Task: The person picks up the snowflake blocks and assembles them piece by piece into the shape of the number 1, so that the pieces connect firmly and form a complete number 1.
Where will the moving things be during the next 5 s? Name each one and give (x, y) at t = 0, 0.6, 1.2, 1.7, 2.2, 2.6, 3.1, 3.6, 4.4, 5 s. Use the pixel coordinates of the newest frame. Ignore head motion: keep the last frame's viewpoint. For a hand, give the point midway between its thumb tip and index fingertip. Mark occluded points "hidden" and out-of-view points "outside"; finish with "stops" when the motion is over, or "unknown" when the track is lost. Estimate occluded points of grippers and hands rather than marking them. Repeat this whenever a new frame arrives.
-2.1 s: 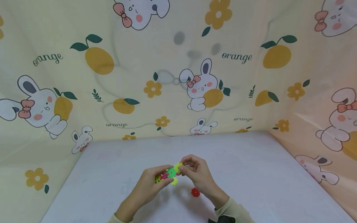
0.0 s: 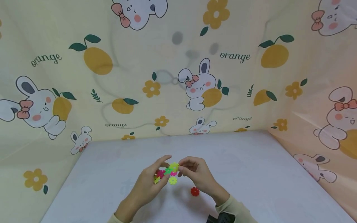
red snowflake block: (195, 191) (195, 191) (195, 191) (195, 191) (195, 191) (195, 191) (195, 192) (191, 180) (186, 165) (183, 168)
left hand: (174, 166) (174, 168) (177, 171) (176, 171) (176, 170) (175, 168) (177, 169) (177, 169) (179, 172) (180, 174)
right hand: (181, 167) (179, 166) (178, 168) (183, 166) (194, 170) (197, 183) (198, 192) (193, 179) (188, 163) (188, 166)

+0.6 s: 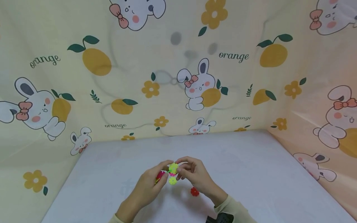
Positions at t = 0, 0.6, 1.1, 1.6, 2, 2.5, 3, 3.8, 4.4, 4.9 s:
red snowflake block: (195, 191) (195, 191) (195, 191) (195, 191) (195, 191) (194, 192) (190, 180) (185, 165) (183, 168) (183, 167)
left hand: (174, 168) (176, 172) (175, 171) (176, 170) (174, 168) (176, 169) (177, 169) (178, 172) (180, 174) (182, 175)
right hand: (179, 166) (177, 168) (182, 166) (194, 170) (196, 183) (197, 192) (193, 179) (188, 163) (187, 166) (188, 167)

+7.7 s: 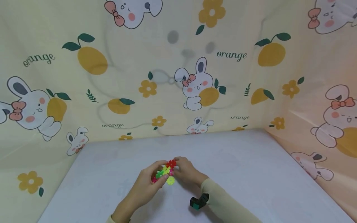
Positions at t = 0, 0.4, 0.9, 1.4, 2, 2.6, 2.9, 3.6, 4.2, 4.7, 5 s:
yellow snowflake block: (166, 170) (165, 169) (160, 165) (161, 169) (162, 172) (163, 174) (163, 174) (163, 175) (162, 174) (160, 172) (159, 171)
red snowflake block: (171, 164) (170, 163) (165, 159) (165, 164) (167, 166) (168, 168) (169, 169) (169, 170) (169, 170) (166, 167) (165, 166)
pink snowflake block: (171, 173) (172, 171) (175, 166) (177, 162) (176, 161) (175, 163) (175, 164) (172, 166) (173, 165) (170, 162) (169, 161)
left hand: (172, 169) (171, 167) (166, 158) (167, 162) (172, 166) (174, 168) (174, 169) (174, 169) (174, 168) (171, 166) (170, 165)
right hand: (173, 170) (176, 170) (178, 162) (180, 159) (180, 159) (179, 159) (178, 161) (177, 161) (178, 159) (178, 165) (175, 174)

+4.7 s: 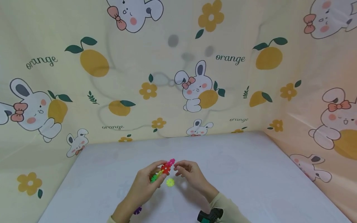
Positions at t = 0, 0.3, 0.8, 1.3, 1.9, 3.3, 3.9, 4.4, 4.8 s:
yellow snowflake block: (160, 173) (159, 172) (158, 172) (156, 170) (153, 169) (159, 176) stops
red snowflake block: (166, 168) (165, 167) (165, 167) (162, 164) (158, 164) (165, 170) stops
pink snowflake block: (171, 162) (170, 161) (170, 161) (165, 158) (161, 157) (170, 165) (171, 166) stops
yellow snowflake block: (170, 183) (170, 183) (170, 182) (172, 185) (174, 178) (179, 158) (179, 159) (178, 161) (178, 162)
left hand: (171, 168) (170, 167) (169, 166) (167, 162) (165, 160) (174, 165) (174, 165) (174, 167) (175, 169)
right hand: (178, 166) (175, 176) (173, 183) (173, 186) (176, 177) (182, 156) (181, 158) (180, 160) (179, 161)

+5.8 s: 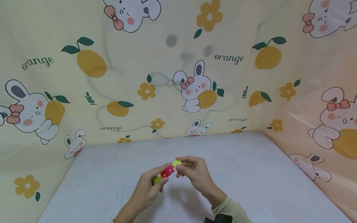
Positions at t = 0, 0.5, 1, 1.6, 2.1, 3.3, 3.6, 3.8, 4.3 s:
multicolored snowflake block chain: (156, 180) (156, 181) (158, 182) (162, 189) (162, 189) (181, 177) (181, 177) (180, 178) (178, 178)
yellow snowflake block: (158, 179) (157, 179) (161, 180) (165, 178) (164, 179) (182, 166) (182, 166) (181, 167) (179, 168)
red snowflake block: (165, 173) (164, 172) (167, 174) (169, 173) (168, 171) (182, 158) (181, 159) (181, 160) (179, 161)
pink snowflake block: (169, 170) (168, 169) (171, 168) (172, 166) (170, 165) (183, 152) (183, 153) (182, 154) (181, 156)
yellow snowflake block: (176, 164) (176, 163) (177, 161) (176, 160) (175, 159) (184, 146) (184, 146) (184, 148) (182, 149)
left hand: (174, 171) (174, 169) (175, 169) (174, 169) (175, 168) (177, 181) (180, 183) (182, 186) (180, 186)
right hand: (178, 163) (177, 162) (178, 161) (179, 159) (169, 169) (187, 154) stops

